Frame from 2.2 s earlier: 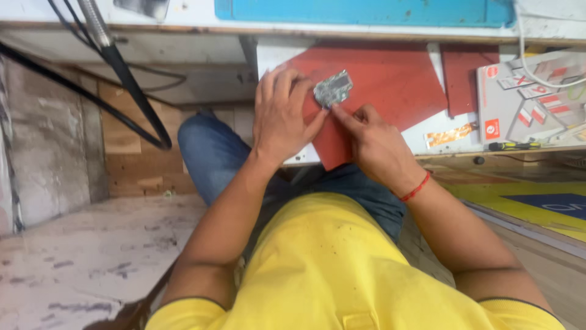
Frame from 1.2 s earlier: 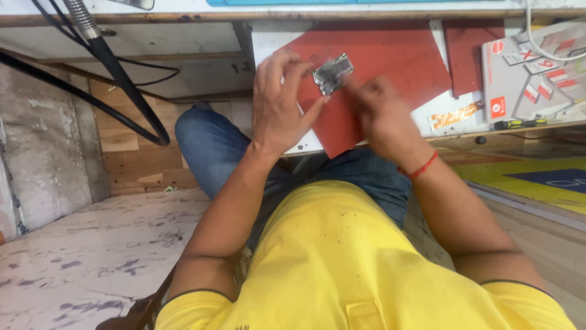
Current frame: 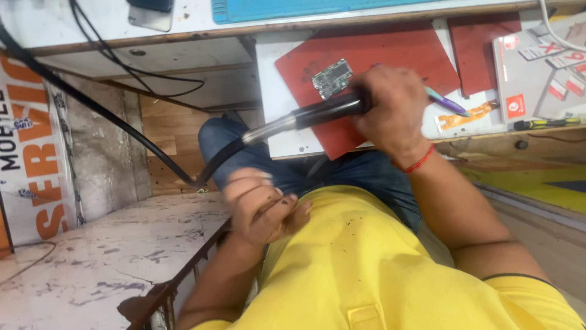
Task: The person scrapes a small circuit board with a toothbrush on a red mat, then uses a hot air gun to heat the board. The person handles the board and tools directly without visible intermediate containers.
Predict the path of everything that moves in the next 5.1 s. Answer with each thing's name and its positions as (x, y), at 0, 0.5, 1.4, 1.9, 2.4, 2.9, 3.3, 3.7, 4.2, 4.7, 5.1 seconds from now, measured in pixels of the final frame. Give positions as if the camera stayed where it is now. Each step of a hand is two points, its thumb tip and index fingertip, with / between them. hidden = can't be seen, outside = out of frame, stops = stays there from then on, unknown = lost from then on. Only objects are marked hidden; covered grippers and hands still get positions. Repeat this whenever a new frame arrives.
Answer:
black hot air gun with hose: (328, 111) (243, 132) (242, 120) (239, 112) (263, 147) (277, 152) (253, 148) (258, 146) (251, 142) (245, 140) (245, 138)
left hand: (313, 199)/(296, 195) (261, 119)/(265, 103) (259, 109)/(254, 96) (262, 106)/(258, 97) (284, 129)/(277, 121) (287, 130)/(284, 121) (270, 128)/(264, 116) (278, 127)/(272, 114) (268, 121)/(261, 112) (269, 121)/(265, 113) (267, 119)/(260, 108)
right hand: (349, 98)/(352, 92) (337, 107)/(335, 80) (331, 79)/(313, 58) (327, 74)/(314, 53) (339, 87)/(325, 67) (346, 95)/(333, 76) (333, 87)/(319, 68) (330, 83)/(316, 66) stops

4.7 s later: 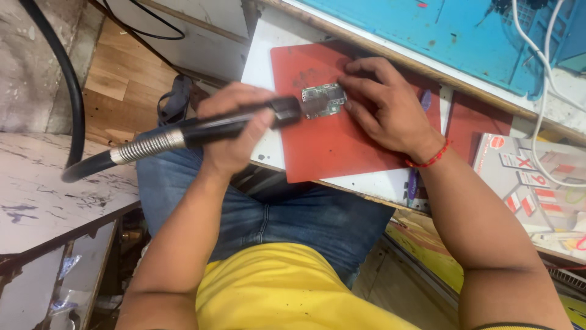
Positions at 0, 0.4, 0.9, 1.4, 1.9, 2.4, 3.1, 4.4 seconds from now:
black hot air gun with hose: (236, 123) (238, 121) (246, 130) (248, 132) (236, 126) (240, 126) (240, 139) (238, 128)
left hand: (272, 112)/(270, 100) (269, 109)/(266, 92) (279, 126)/(277, 107) (278, 128)/(276, 105) (265, 111)/(262, 93) (270, 120)/(267, 103) (271, 130)/(271, 118) (266, 113)/(261, 97)
right hand: (350, 104)/(343, 78) (350, 105)/(343, 79) (350, 108)/(345, 82) (349, 108)/(343, 81) (347, 109)/(344, 87) (350, 108)/(345, 82) (350, 119)/(343, 92) (347, 113)/(343, 86)

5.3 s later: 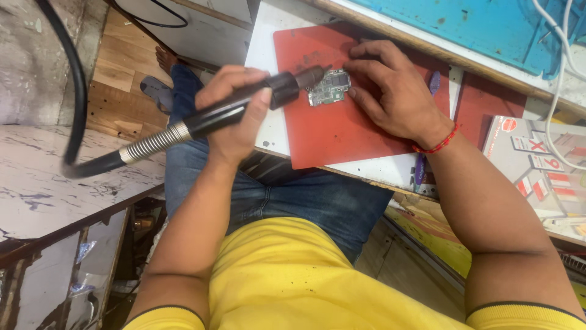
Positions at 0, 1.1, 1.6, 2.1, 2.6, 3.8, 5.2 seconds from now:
black hot air gun with hose: (238, 107) (245, 118) (248, 121) (242, 105) (245, 116) (229, 105) (235, 105)
left hand: (267, 93)/(260, 79) (278, 108)/(272, 94) (278, 113)/(276, 98) (273, 93)/(266, 75) (280, 111)/(274, 91) (263, 99)/(262, 87) (269, 97)/(262, 83)

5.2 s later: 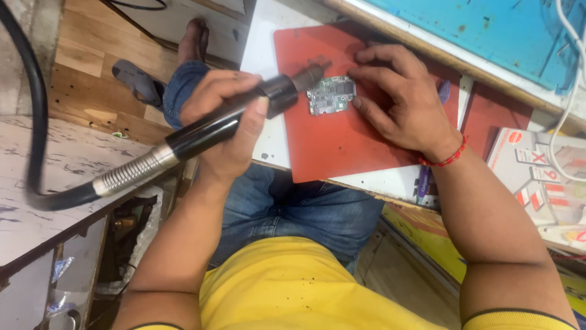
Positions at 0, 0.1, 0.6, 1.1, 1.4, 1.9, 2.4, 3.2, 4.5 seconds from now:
black hot air gun with hose: (229, 119) (246, 136) (236, 132) (227, 121) (232, 122) (239, 125) (235, 135) (226, 118) (254, 131)
left hand: (269, 110)/(259, 92) (284, 130)/(277, 107) (273, 116)/(264, 100) (258, 98)/(252, 84) (269, 116)/(261, 98) (273, 119)/(267, 99) (277, 122)/(272, 102) (267, 108)/(260, 90) (292, 127)/(283, 102)

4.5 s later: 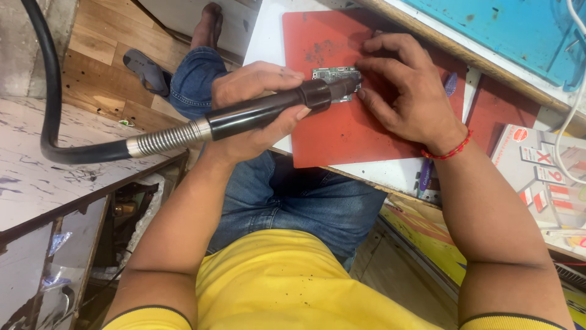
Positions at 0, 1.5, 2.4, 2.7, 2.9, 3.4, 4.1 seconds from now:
black hot air gun with hose: (266, 110) (243, 108) (245, 111) (249, 111) (243, 107) (249, 112) (254, 118)
left hand: (303, 109)/(296, 83) (276, 93)/(272, 79) (279, 94)/(273, 80) (286, 103)/(281, 86) (278, 96)/(273, 82) (291, 103)/(280, 83) (292, 115)/(283, 95)

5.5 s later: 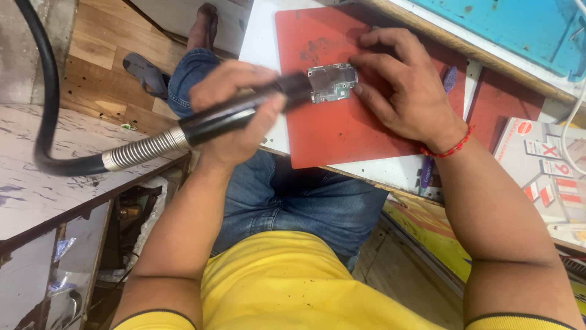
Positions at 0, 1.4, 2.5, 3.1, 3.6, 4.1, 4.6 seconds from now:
black hot air gun with hose: (243, 110) (236, 102) (238, 100) (244, 111) (235, 96) stops
left hand: (280, 97)/(270, 77) (271, 89)/(262, 70) (274, 83)/(266, 66) (282, 95)/(270, 79) (267, 83)/(259, 67) stops

